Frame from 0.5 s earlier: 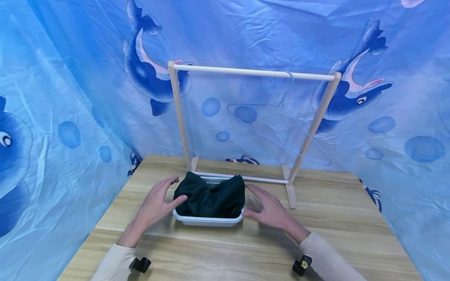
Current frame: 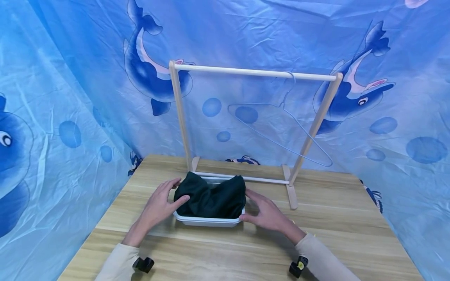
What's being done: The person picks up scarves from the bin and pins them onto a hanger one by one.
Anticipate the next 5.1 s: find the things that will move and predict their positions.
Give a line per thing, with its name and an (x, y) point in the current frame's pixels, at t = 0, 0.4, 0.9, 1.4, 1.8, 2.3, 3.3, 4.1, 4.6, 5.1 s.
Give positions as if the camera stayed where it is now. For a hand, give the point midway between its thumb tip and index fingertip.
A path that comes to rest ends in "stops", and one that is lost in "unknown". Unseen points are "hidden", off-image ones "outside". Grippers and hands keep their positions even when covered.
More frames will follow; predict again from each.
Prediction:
dark green scarf: (211, 197) (211, 197) (211, 198) (212, 198) (214, 197) (211, 198) (214, 198) (211, 194) (208, 190) (203, 184)
left hand: (179, 189) (181, 191) (186, 193) (189, 193) (189, 190) (189, 188) (192, 192) (187, 175) (182, 169) (180, 162)

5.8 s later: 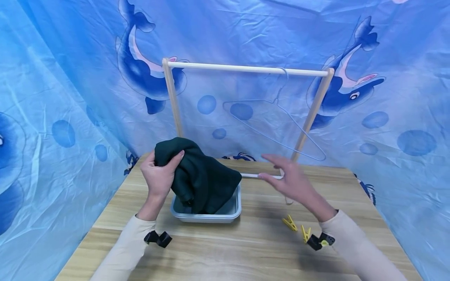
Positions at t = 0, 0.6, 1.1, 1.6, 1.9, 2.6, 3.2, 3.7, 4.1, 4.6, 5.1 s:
dark green scarf: (199, 176) (200, 176) (206, 176) (210, 176) (213, 177) (219, 181) (222, 181) (224, 186) (225, 189) (225, 182) (224, 178)
light blue wire hanger: (274, 119) (274, 119) (274, 119) (274, 118) (274, 116) (276, 104) (267, 121) (251, 143) (242, 154) (233, 165) (228, 172)
left hand: (173, 151) (175, 150) (181, 149) (185, 149) (187, 151) (195, 155) (198, 154) (199, 157) (198, 157) (197, 149) (197, 145)
right hand: (256, 166) (295, 126) (294, 125) (297, 123) (298, 119) (304, 106) (295, 121) (278, 143) (268, 154) (258, 164) (253, 172)

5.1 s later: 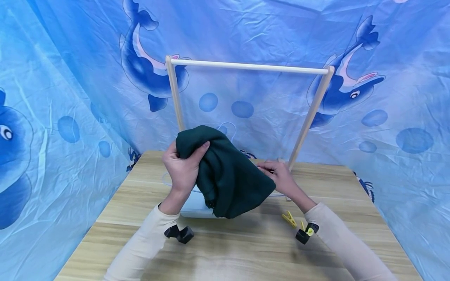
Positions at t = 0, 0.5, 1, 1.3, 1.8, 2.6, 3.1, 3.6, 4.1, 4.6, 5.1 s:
dark green scarf: (225, 173) (227, 178) (226, 183) (226, 185) (226, 184) (229, 175) (225, 180) (220, 184) (224, 185) stops
light blue wire hanger: (229, 169) (226, 170) (226, 168) (227, 166) (227, 165) (228, 172) (225, 172) (227, 164) (227, 162) (226, 160) (225, 158)
left hand: (199, 141) (204, 146) (204, 153) (205, 156) (203, 156) (206, 142) (206, 152) (202, 154) (203, 151) (201, 150) (198, 157)

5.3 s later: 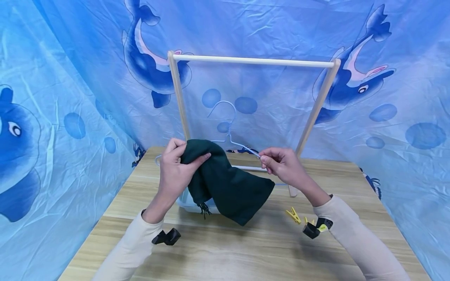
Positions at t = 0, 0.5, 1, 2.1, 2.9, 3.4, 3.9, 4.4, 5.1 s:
dark green scarf: (226, 182) (228, 183) (227, 182) (220, 186) (222, 188) (221, 188) (223, 188) (225, 190) (229, 191)
light blue wire hanger: (228, 155) (228, 157) (228, 154) (229, 150) (230, 148) stops
left hand: (199, 154) (207, 155) (203, 156) (187, 154) (180, 163) (179, 159) (176, 160) (190, 166) (198, 168)
right hand: (256, 159) (256, 159) (257, 158) (260, 156) (262, 153) (264, 153) stops

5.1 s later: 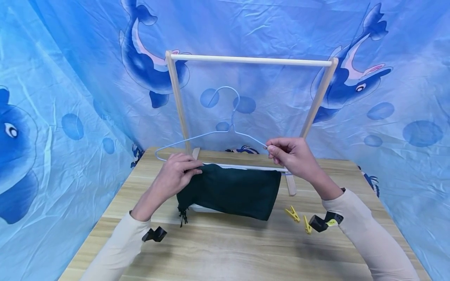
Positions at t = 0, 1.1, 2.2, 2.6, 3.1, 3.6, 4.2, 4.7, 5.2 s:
dark green scarf: (228, 190) (225, 193) (231, 191) (230, 190) (232, 191) (234, 190) (240, 190) stops
left hand: (197, 168) (228, 180) (249, 175) (258, 176) (262, 173) (262, 175) (237, 167) (200, 151) (180, 141)

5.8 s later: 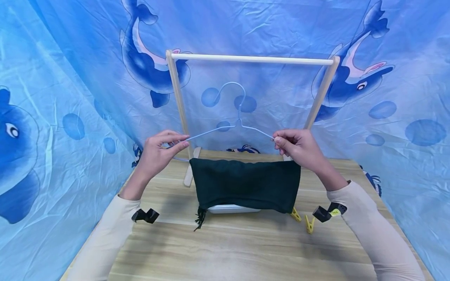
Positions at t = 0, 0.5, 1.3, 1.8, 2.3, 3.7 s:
dark green scarf: (245, 184) (244, 184) (241, 184) (238, 180) stops
light blue wire hanger: (238, 140) (237, 138) (235, 140) (234, 135) stops
left hand: (183, 141) (182, 144) (179, 144) (175, 141) stops
right hand: (271, 140) (270, 138) (267, 139) (276, 135) (311, 143) (305, 215)

